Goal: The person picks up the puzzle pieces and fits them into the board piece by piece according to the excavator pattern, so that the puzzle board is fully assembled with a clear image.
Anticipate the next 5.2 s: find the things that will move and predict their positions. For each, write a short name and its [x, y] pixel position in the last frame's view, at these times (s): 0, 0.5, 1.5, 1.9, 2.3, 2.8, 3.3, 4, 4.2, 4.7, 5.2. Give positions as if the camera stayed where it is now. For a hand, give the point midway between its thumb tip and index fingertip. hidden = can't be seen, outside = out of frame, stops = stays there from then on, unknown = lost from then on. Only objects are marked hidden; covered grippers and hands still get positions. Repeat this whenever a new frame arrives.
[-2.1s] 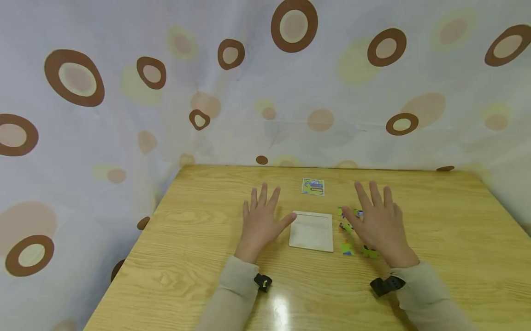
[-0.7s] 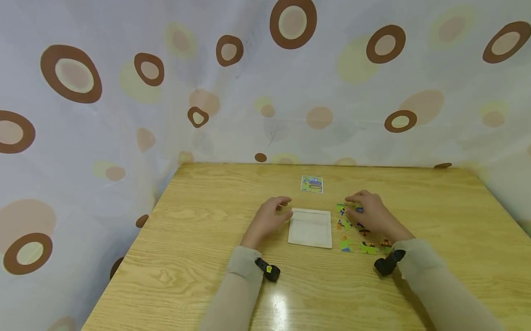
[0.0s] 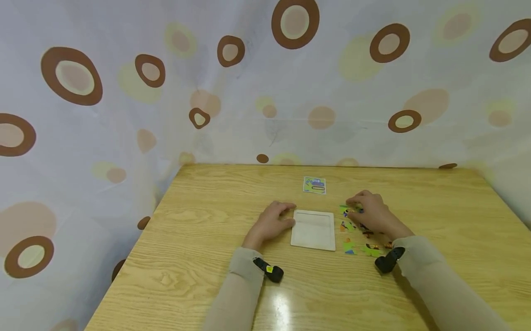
green corner puzzle piece with black circle: [345, 211] [346, 211] [331, 210] [316, 216] [308, 220] [303, 220] stops
right hand: [349, 206] [349, 208] [335, 208] [322, 214] [313, 216] [308, 217] [306, 215] [314, 211] [322, 211] [345, 209] [357, 207]

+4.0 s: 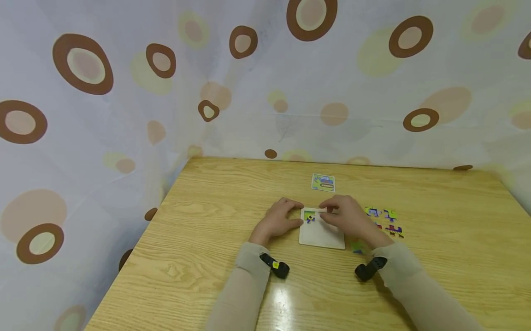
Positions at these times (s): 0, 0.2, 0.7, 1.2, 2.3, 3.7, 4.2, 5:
puzzle piece with blue excavator cab: [373, 212] [373, 212] [373, 212] [373, 212] [372, 211] [345, 216] [328, 216] [320, 216]
right hand: [323, 209] [331, 210] [355, 208] [368, 207] [375, 210] [349, 214] [334, 215] [326, 215]

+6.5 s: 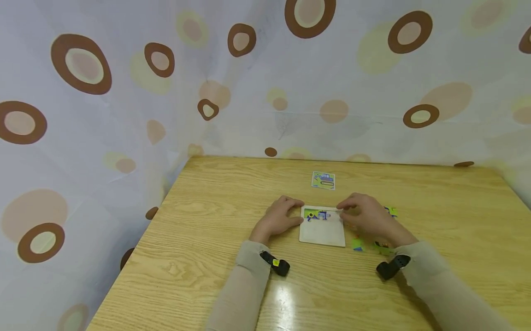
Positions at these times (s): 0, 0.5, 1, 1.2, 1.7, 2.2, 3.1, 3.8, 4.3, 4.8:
green corner puzzle piece with blue edge: [392, 211] [392, 211] [392, 211] [392, 211] [392, 211] [391, 212] [379, 212] [357, 214] [337, 216] [334, 216]
right hand: [341, 211] [360, 209] [379, 210] [383, 210] [387, 210] [388, 211] [376, 211] [355, 212] [338, 216] [333, 216]

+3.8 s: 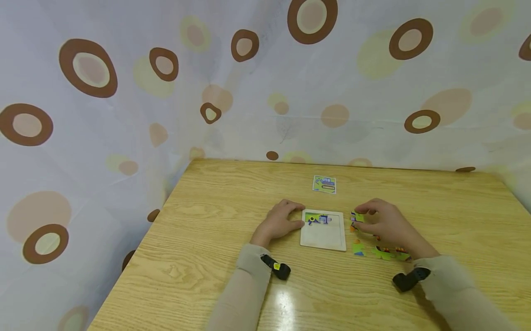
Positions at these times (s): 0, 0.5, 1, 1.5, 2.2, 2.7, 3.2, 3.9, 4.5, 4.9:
green corner puzzle piece with blue edge: [358, 218] [338, 219] stops
green and orange puzzle piece: [354, 229] [354, 229] [354, 229] [354, 229] [354, 229] [354, 229] [354, 229] [357, 227] [349, 226] [338, 226]
right hand: [356, 216] [339, 219] [334, 219] [333, 219] [340, 217] [352, 219] [360, 222] [360, 224] [353, 225] [343, 226]

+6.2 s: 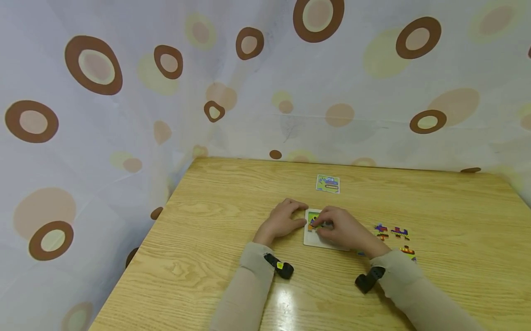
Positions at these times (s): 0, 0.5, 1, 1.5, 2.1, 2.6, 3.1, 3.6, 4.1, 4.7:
purple and red cross-shaped puzzle piece: [381, 231] [381, 231] [381, 231] [381, 231] [381, 231] [381, 231] [381, 231] [382, 231] [382, 231] [369, 231]
right hand: [319, 226] [318, 226] [318, 226] [323, 221] [346, 221] [368, 224] [381, 227] [379, 230] [381, 228] [371, 228]

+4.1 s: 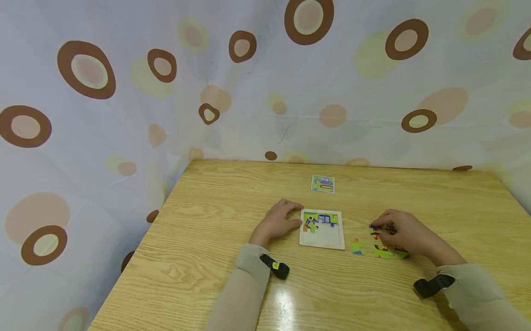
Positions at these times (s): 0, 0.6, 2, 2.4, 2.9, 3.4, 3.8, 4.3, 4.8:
purple and red cross-shaped puzzle piece: [376, 230] [363, 230] [322, 228] stops
right hand: [376, 227] [365, 227] [325, 225] [324, 226] [324, 226] [334, 221] [347, 220] [371, 219] [387, 224]

